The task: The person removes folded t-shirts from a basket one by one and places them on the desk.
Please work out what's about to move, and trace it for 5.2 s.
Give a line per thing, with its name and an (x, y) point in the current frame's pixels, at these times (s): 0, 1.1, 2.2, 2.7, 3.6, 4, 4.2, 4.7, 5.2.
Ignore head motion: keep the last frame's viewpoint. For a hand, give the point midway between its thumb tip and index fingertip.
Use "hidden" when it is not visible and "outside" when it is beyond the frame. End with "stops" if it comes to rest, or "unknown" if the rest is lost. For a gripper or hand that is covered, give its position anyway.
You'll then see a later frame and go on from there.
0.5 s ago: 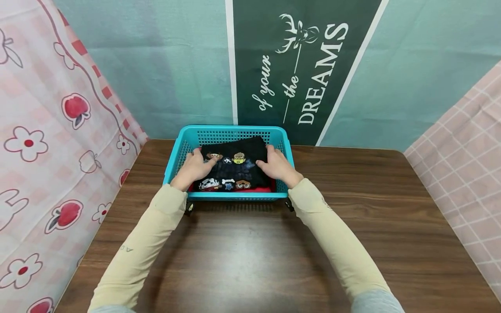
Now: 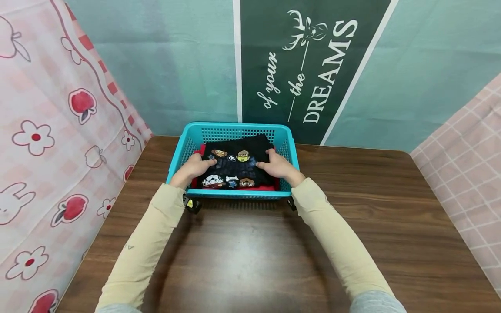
black cartoon-print t-shirt: (236, 163) (235, 165) (234, 166) (234, 164) (239, 162) (251, 163) (258, 164) (274, 166) (295, 169)
left hand: (212, 158) (216, 160) (224, 159) (221, 157) (219, 152) (233, 154) (240, 156) (262, 165) (288, 170)
right hand: (267, 157) (265, 157) (262, 161) (263, 158) (271, 154) (285, 155) (291, 155) (309, 155) (332, 158)

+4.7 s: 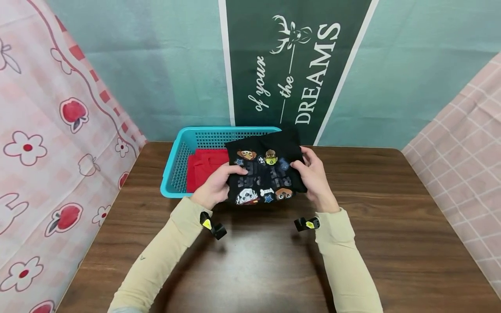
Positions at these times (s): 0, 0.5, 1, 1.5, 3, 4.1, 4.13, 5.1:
black cartoon-print t-shirt: (265, 167) (285, 170) (306, 172) (326, 177) (324, 183) stops
left hand: (253, 167) (278, 171) (302, 176) (316, 175) (304, 190) (304, 186) (304, 186) (315, 207)
right hand: (299, 155) (321, 158) (343, 161) (364, 167) (358, 170) (363, 183) (363, 183) (341, 187)

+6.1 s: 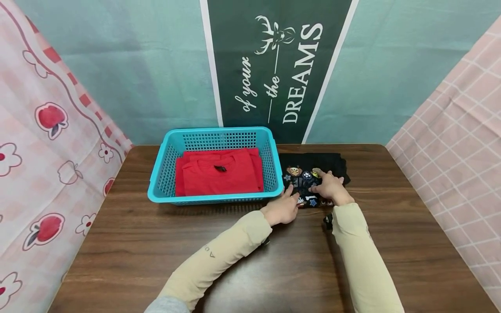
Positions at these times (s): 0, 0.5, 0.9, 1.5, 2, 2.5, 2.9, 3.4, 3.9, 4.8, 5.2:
left hand: (304, 203) (304, 212) (305, 214) (235, 176) (198, 169) (193, 169) (197, 170) (198, 170) (194, 166) (197, 175) (205, 175)
right hand: (321, 180) (321, 179) (323, 181) (319, 171) (275, 158) (249, 170) (250, 172) (249, 171) (248, 167) (242, 174) (239, 173)

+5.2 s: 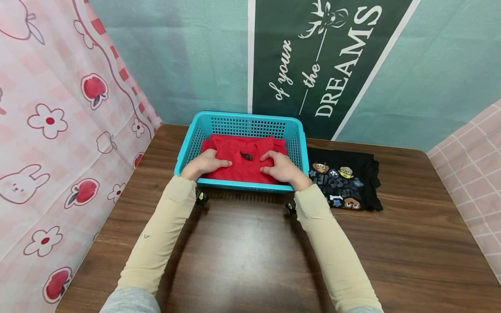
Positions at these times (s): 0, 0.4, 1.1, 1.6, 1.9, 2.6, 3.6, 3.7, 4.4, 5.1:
red t-shirt with black tag: (246, 163) (247, 162) (247, 159) (246, 160) (245, 159) (244, 155) (245, 162) (245, 166) (252, 183) (252, 194)
left hand: (231, 162) (234, 163) (231, 160) (227, 161) (227, 159) (231, 150) (229, 142) (230, 144) (234, 164) (233, 177)
right hand: (266, 164) (268, 164) (271, 161) (270, 163) (269, 161) (271, 145) (276, 150) (277, 152) (285, 164) (289, 178)

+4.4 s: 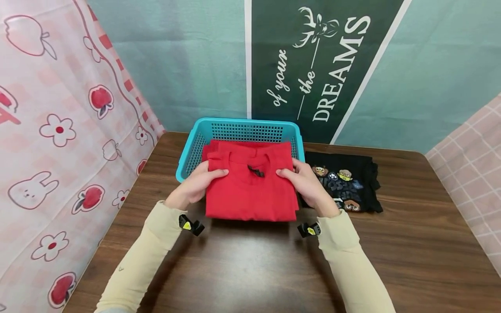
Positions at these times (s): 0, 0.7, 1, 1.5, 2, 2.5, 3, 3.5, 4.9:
red t-shirt with black tag: (251, 185) (252, 196) (252, 203) (253, 221) (253, 234) stops
left hand: (234, 168) (233, 180) (233, 185) (232, 200) (231, 217) (232, 224) (234, 223) (234, 220) (228, 218)
right hand: (283, 167) (287, 180) (288, 186) (287, 201) (288, 218) (287, 222) (286, 222) (287, 221) (295, 214)

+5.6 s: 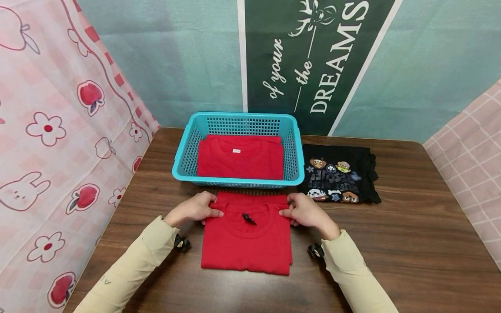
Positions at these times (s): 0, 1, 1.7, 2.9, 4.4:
left hand: (220, 215) (218, 209) (212, 172) (211, 159) (214, 157)
right hand: (288, 211) (293, 205) (310, 162) (275, 170) (271, 157)

